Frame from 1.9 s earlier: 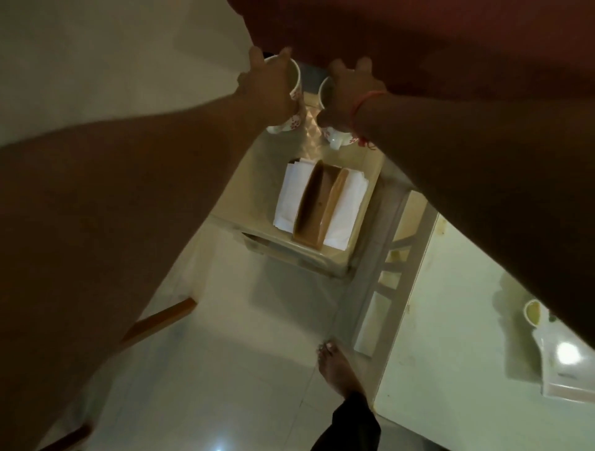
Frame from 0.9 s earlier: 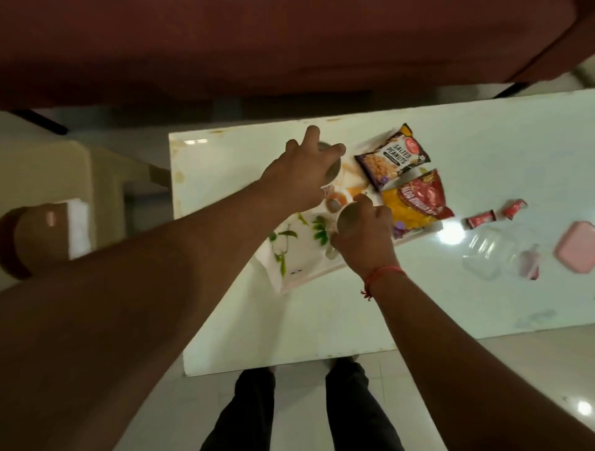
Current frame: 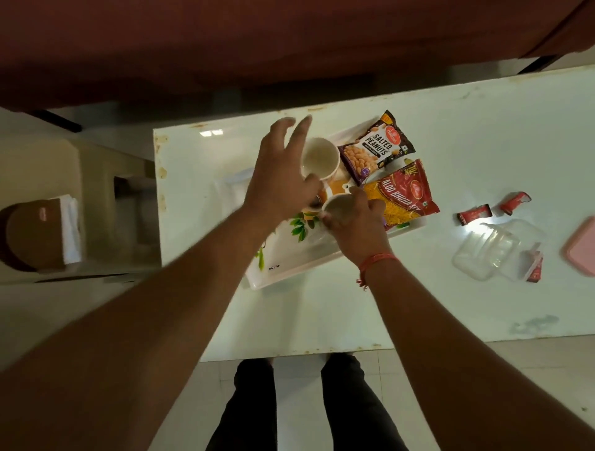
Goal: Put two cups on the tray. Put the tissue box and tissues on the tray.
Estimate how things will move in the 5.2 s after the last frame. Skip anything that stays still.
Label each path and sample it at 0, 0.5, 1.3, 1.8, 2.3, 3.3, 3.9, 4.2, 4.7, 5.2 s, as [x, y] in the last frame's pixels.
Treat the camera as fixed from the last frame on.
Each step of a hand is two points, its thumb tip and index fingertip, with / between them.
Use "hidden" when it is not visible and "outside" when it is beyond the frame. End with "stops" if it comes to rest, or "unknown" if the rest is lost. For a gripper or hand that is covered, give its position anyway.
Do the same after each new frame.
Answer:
brown tissue holder: [33, 235] [33, 235] [33, 235] [33, 235] [33, 235] [33, 235] [37, 221] [167, 232] [259, 220] [267, 220]
left hand: [318, 178]/[307, 121] [308, 230]/[322, 227] [296, 216]/[295, 205] unknown
right hand: [318, 216]/[350, 188] [341, 211]/[350, 197] [347, 185]/[353, 178] [336, 160]/[328, 139] [331, 163]/[326, 142] [3, 239]/[36, 223] [8, 232]/[14, 215] [154, 247]/[142, 229] [263, 227]/[253, 221] [257, 219]/[277, 190]

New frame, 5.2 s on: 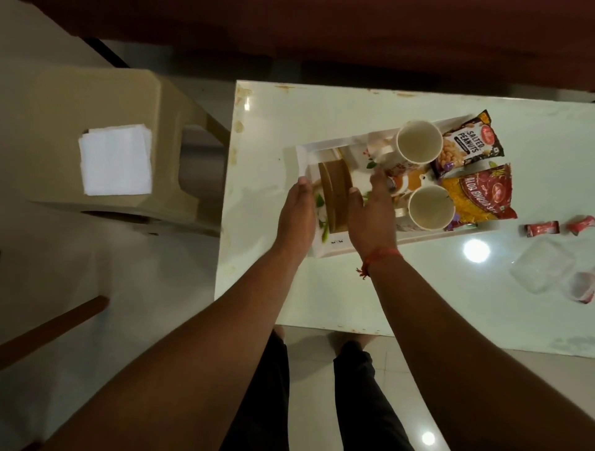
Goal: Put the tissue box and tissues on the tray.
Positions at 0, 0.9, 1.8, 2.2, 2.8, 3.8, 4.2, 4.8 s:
stack of white tissues: [116, 161] [127, 158] [224, 212] [278, 210] [306, 211] [347, 192] stops
left hand: [305, 177]/[316, 181] [97, 175]/[83, 180] [223, 245]/[215, 220] [286, 237]/[285, 208] [318, 247]/[307, 207] [340, 161]/[342, 159] [340, 159]/[339, 155] [342, 141]/[320, 141]
right hand: [355, 189]/[376, 165] [132, 165]/[162, 168] [247, 227]/[243, 219] [271, 233]/[265, 231] [313, 263]/[312, 218] [346, 218]/[354, 207] [348, 219]/[354, 211] [346, 231]/[365, 220]

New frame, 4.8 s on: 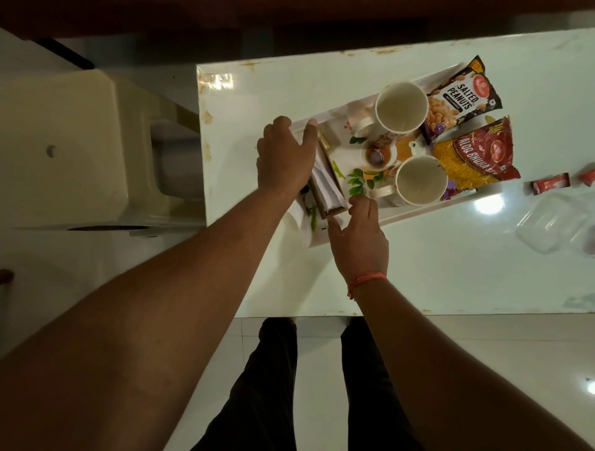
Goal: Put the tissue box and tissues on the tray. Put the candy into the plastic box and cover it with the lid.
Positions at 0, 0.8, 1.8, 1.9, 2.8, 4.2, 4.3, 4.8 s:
white floral mug: [400, 111] [400, 111] [406, 113] [415, 115] [439, 119] stops
white floral mug: [419, 180] [419, 180] [414, 184] [419, 186] [436, 191] stops
brown tissue holder: [324, 182] [324, 182] [322, 175] [326, 173] [346, 168] [354, 163] stops
stack of white tissues: [323, 181] [323, 181] [324, 170] [329, 167] [347, 162] [349, 152] stops
white printed serving tray: [377, 160] [377, 160] [372, 161] [378, 161] [398, 164] [405, 162] stops
left hand: [312, 120]/[290, 122] [287, 214]/[261, 193] [274, 155]/[285, 171] [279, 148]/[291, 165] [302, 138]/[309, 157] [298, 207]/[297, 218] [311, 244]/[315, 257] outside
right hand: [331, 218]/[350, 203] [393, 255]/[414, 240] [556, 86]/[499, 134] [562, 96]/[504, 143] [582, 115]/[526, 157] outside/[561, 203] outside outside

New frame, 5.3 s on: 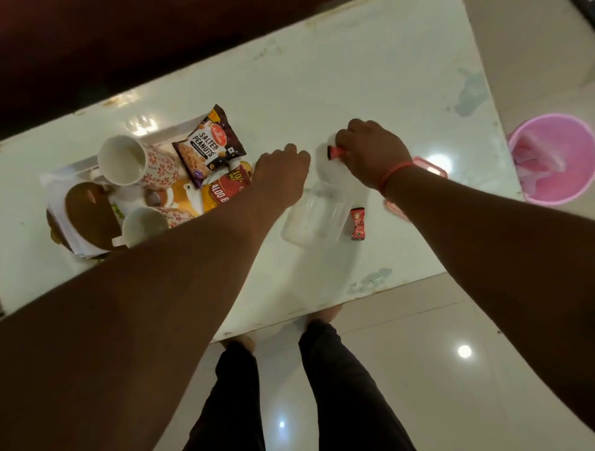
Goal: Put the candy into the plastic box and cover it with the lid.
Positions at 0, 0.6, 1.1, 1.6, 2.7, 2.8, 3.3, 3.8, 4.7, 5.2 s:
red wrapped candy: [337, 152] [334, 217] [334, 217] [334, 217] [334, 217] [334, 217] hidden hidden hidden hidden
red wrapped candy: [358, 223] [358, 223] [359, 223] [324, 222] [324, 222] [324, 222] hidden hidden hidden hidden
clear plastic box: [314, 219] [327, 217] [323, 218] [319, 218] [320, 221] [320, 221] [325, 210] [325, 221] [322, 184] [315, 154]
pink plastic lid: [426, 173] [426, 173] [426, 173] [426, 173] [395, 200] [398, 200] [317, 240] [328, 211] [323, 178] [316, 149]
left hand: [295, 175]/[297, 162] [322, 185]/[315, 184] [301, 206]/[304, 203] [290, 214]/[291, 206] [296, 223]/[300, 219] [298, 225]/[301, 220] [301, 217]/[302, 207] [309, 196]/[304, 185] [304, 172]/[295, 164] [298, 147]/[287, 142]
right hand: [342, 150]/[343, 143] [358, 201]/[361, 198] [360, 230]/[364, 218] [354, 211]/[369, 193] [394, 208]/[426, 181] [406, 197]/[418, 183] [295, 267]/[317, 238] [344, 223]/[353, 199] [352, 182]/[345, 159] [354, 146]/[336, 125]

